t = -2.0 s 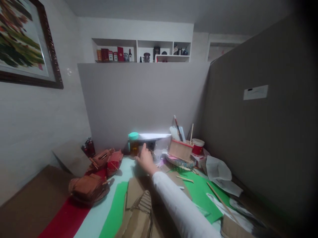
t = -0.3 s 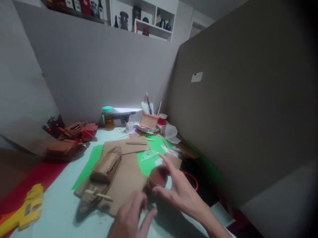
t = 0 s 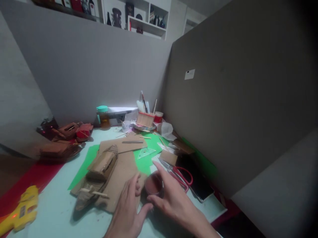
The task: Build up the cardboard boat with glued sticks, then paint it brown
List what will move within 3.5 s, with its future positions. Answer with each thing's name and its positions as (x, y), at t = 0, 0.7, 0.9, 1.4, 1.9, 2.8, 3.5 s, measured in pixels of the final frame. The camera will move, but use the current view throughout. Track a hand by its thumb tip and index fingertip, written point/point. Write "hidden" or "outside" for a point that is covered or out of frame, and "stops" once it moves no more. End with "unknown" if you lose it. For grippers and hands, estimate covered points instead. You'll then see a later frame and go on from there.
small jar of brown paint: (153, 188) (154, 193) (155, 194) stops
round paint jar lid: (154, 184) (155, 189) stops
left hand: (144, 200)/(139, 175) (147, 204)/(148, 170) (153, 200)/(148, 170) (156, 198)/(146, 168) (158, 201)/(147, 168) (153, 204)/(147, 170) (151, 203)/(147, 169)
right hand: (149, 198)/(152, 162) (152, 204)/(154, 171) (152, 204)/(156, 170) (152, 204)/(154, 171) (159, 208)/(152, 179) (163, 202)/(156, 191) (164, 204)/(156, 192)

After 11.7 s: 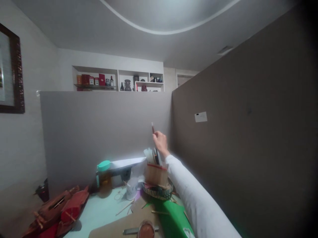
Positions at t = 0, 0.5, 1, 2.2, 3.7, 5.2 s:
long dark paintbrush: (156, 149) outside hidden outside outside outside
small paintbrush tip cap: (153, 127) (148, 159) outside hidden hidden hidden
right hand: (150, 135)/(152, 133) (155, 170)/(151, 169) unknown

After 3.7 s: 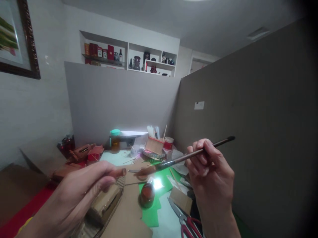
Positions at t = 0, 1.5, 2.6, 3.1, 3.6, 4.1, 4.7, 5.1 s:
long dark paintbrush: (184, 158) (225, 147) (173, 171) stops
cardboard boat: (103, 206) (103, 206) (103, 206) (103, 206) (101, 212) (102, 210) (102, 206) (108, 200)
right hand: (206, 140)/(202, 151) (207, 139)/(204, 148) (166, 167)/(164, 169) (167, 168)/(165, 169) (166, 168)/(164, 170) stops

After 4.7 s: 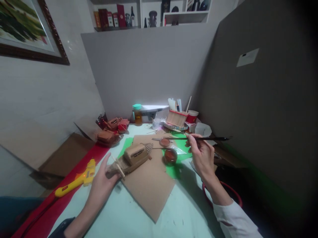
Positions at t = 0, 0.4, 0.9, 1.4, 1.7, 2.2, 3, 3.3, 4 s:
long dark paintbrush: (198, 138) (197, 138) (196, 139) (196, 139) (195, 139) (195, 140) (194, 140) (195, 143) (197, 164)
cardboard boat: (134, 158) (138, 155) (141, 152) (141, 150) (142, 149) (143, 147) (137, 144) (136, 142) (142, 144)
left hand: (121, 168)/(110, 153) (125, 165)/(115, 151) (130, 165)/(119, 150) (134, 161)/(118, 146) (138, 160)/(120, 142) (131, 149)/(126, 142) (122, 145)/(120, 141) (121, 147)/(119, 141) (122, 150)/(121, 146)
right hand: (189, 134)/(187, 138) (188, 134)/(187, 138) (187, 136)/(186, 139) (187, 136)/(186, 138) (187, 136)/(187, 139) (187, 136)/(186, 141) (188, 136)/(185, 138) (182, 137)/(180, 137) (170, 147)/(174, 136)

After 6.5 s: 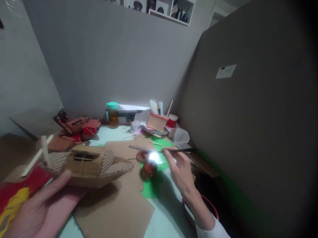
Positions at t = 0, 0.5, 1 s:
long dark paintbrush: (176, 151) (176, 150) (182, 148)
right hand: (164, 149)/(162, 151) (162, 150)/(162, 151) (174, 146)/(170, 146)

